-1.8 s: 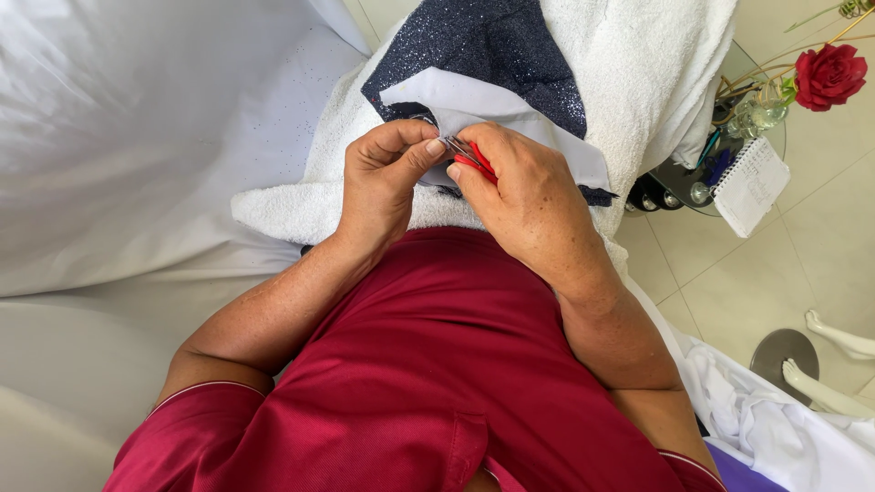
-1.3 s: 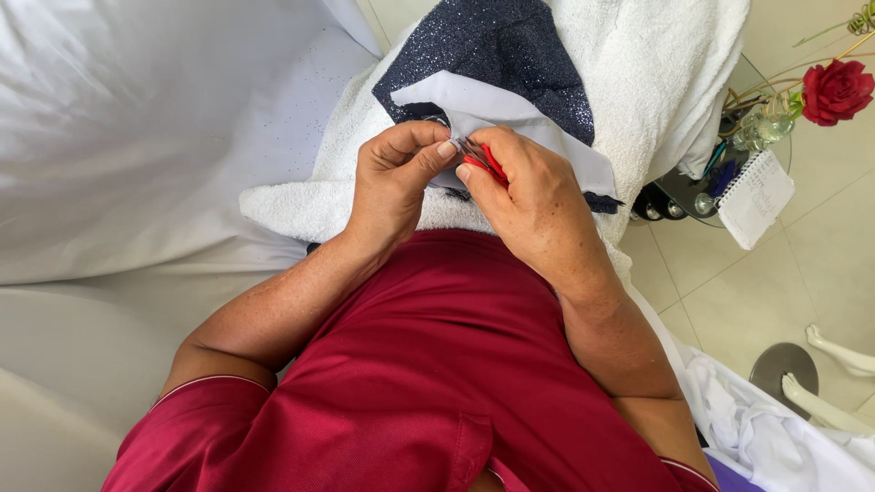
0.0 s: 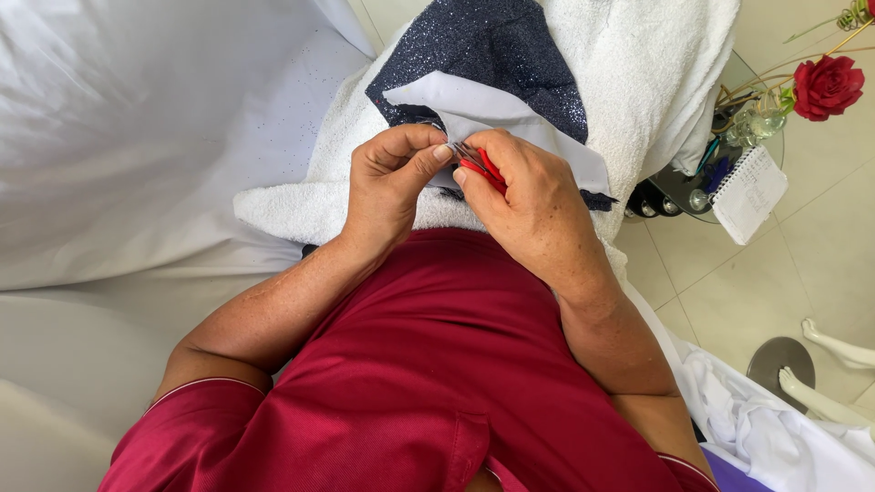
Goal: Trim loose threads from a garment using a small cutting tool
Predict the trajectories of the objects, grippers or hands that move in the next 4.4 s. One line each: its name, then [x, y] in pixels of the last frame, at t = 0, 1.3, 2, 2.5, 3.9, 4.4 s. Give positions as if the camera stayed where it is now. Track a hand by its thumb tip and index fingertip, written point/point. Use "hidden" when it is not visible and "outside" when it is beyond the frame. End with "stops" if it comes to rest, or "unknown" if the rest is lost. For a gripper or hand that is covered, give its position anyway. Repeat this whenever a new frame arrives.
red-handled thread snips: [480, 167] [476, 165] [482, 146] [482, 148] [485, 152] [486, 154]
glittery navy garment with white lining: [488, 90] [485, 86] [525, 81] [529, 87] [538, 89] [536, 90]
left hand: [449, 146]/[446, 141] [445, 143]/[443, 137] [436, 126]/[435, 121] [442, 131]/[439, 126] stops
right hand: [467, 165]/[467, 160] [462, 164]/[462, 153] [469, 149]/[466, 137] [472, 151]/[472, 144] stops

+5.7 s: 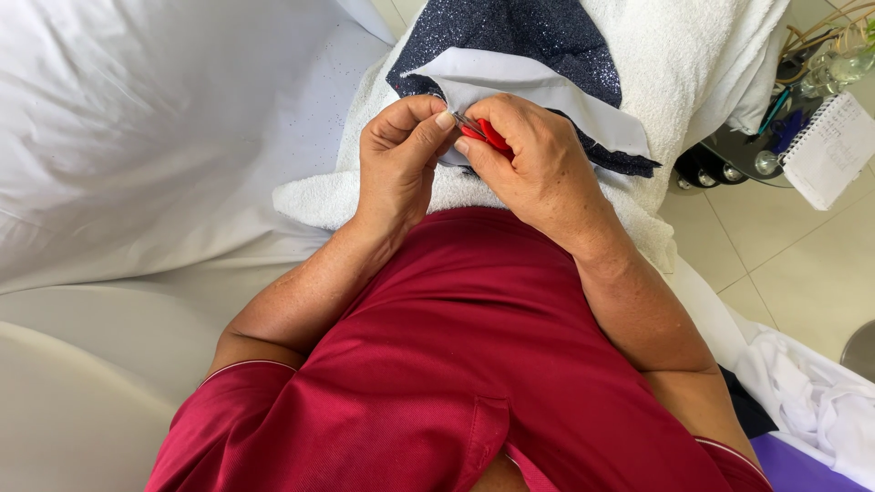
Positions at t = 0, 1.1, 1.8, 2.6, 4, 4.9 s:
glittery navy garment with white lining: [513, 66] [510, 65] [508, 65] [506, 62] [495, 54] [481, 53]
right hand: [463, 139]/[476, 131] [467, 135]/[469, 130] [466, 136]/[469, 130] [489, 124]/[484, 133] [461, 109]/[459, 99] [481, 105]/[473, 120]

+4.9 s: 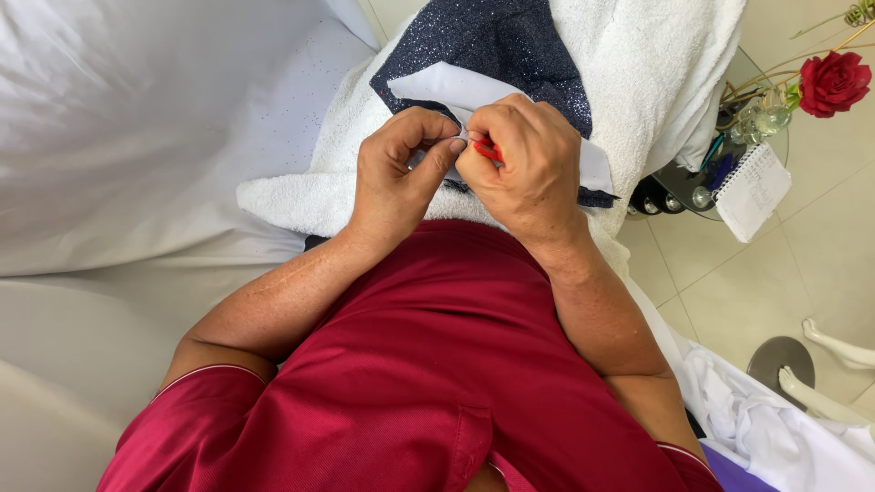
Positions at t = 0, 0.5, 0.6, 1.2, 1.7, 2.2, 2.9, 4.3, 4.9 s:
red-handled thread snips: [488, 150] [504, 153] [497, 149] [518, 133] [517, 137] [513, 137] [515, 137] [516, 144] [523, 151]
left hand: [459, 137]/[458, 139] [448, 129]/[448, 126] [453, 139]/[445, 113] [438, 128]/[446, 132] [442, 129]/[450, 133] [455, 131]/[450, 134] [441, 129]/[453, 131] [457, 142]/[446, 149] [459, 152]/[453, 155]
right hand: [481, 124]/[474, 138] [476, 134]/[474, 115] [472, 128]/[469, 114] [478, 124]/[478, 127] [477, 129]/[476, 127] [471, 132]/[469, 131] [477, 122]/[476, 128] [473, 126]/[480, 143] [483, 134]/[483, 143]

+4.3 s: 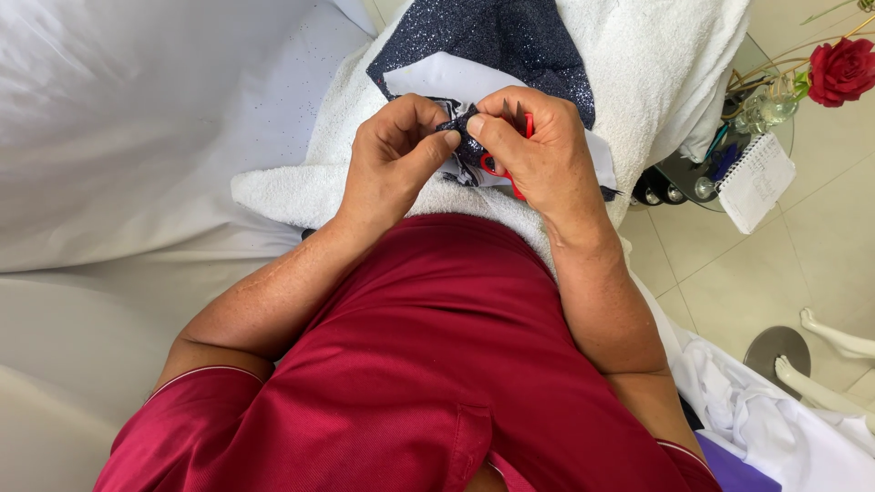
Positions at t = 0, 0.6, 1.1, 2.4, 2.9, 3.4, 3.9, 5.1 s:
red-handled thread snips: [517, 138] [524, 144] [524, 141] [489, 163] [491, 161] [497, 161] [491, 165] [510, 154]
glittery navy garment with white lining: [487, 67] [491, 70] [513, 75] [503, 76] [500, 74] stops
left hand: [456, 136]/[444, 142] [458, 146]/[452, 150] [460, 162]/[450, 155] [459, 159]/[456, 153] [461, 156]/[459, 158] [462, 154]/[465, 157] [468, 149]/[468, 157] [462, 157]/[458, 158]
right hand: [473, 119]/[480, 137] [483, 127]/[483, 136] [481, 131]/[500, 159] [478, 163]/[485, 157] [473, 160]/[482, 160] [472, 162]/[481, 152] [501, 149]/[482, 155] [471, 148]/[478, 147]

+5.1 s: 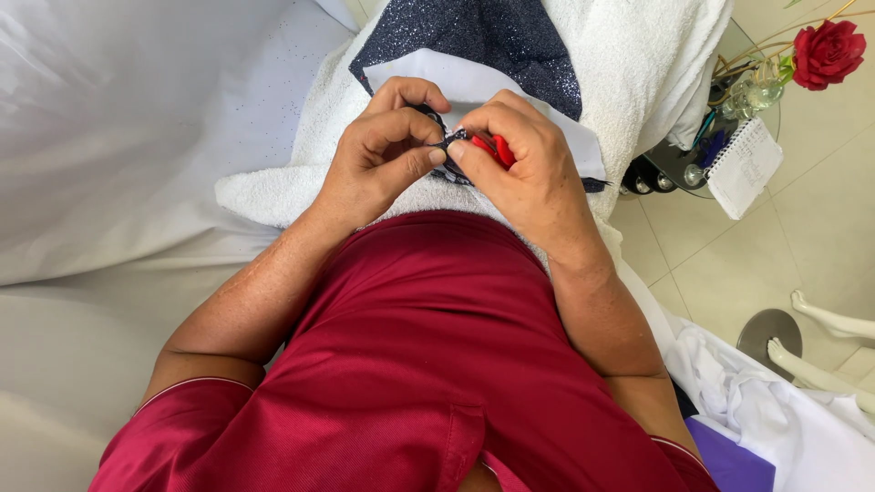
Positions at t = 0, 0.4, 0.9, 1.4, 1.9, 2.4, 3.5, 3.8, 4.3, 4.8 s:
red-handled thread snips: [494, 149] [503, 140] [502, 146] [505, 148] [504, 137] [493, 163] [478, 171] stops
left hand: [445, 153]/[441, 154] [444, 154]/[443, 153] [447, 160]/[444, 161] [446, 154]/[438, 154] [453, 167]/[441, 162] [447, 158]/[436, 158] [457, 168]/[448, 168] stops
right hand: [454, 144]/[460, 143] [460, 136]/[479, 155] [457, 144]/[466, 147] [460, 146]/[465, 148] [465, 134]/[468, 145] [478, 160]/[475, 148] [468, 167]/[464, 166] [470, 165]/[464, 166] [469, 167]/[466, 163] [466, 164]/[460, 158]

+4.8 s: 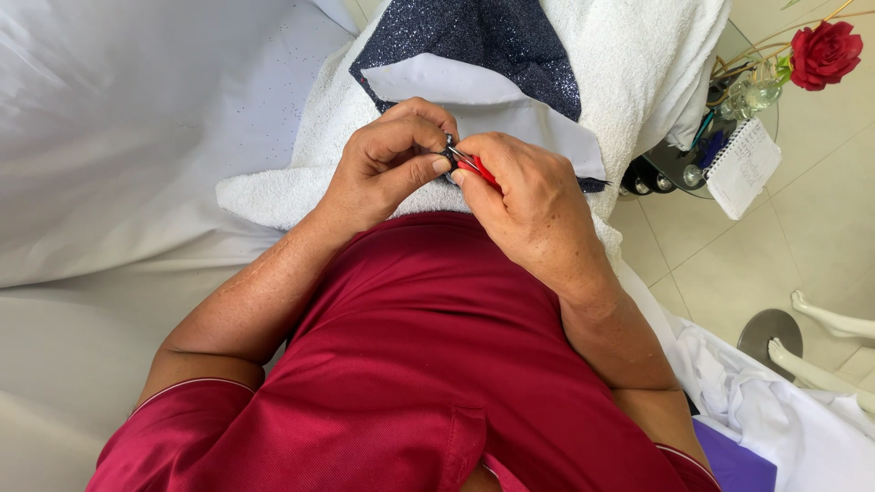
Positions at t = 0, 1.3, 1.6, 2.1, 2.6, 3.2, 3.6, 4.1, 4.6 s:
red-handled thread snips: [477, 171] [480, 165] [479, 162] [480, 163] [480, 174] [488, 166] [494, 161] [501, 154] [509, 145]
right hand: [466, 166]/[459, 160] [463, 159]/[461, 159] [456, 163]/[461, 155] [456, 161]/[462, 154] [486, 156]/[459, 159] [472, 168]/[464, 162] [473, 164]/[467, 161] [464, 157]/[464, 137] [473, 142]/[481, 155]

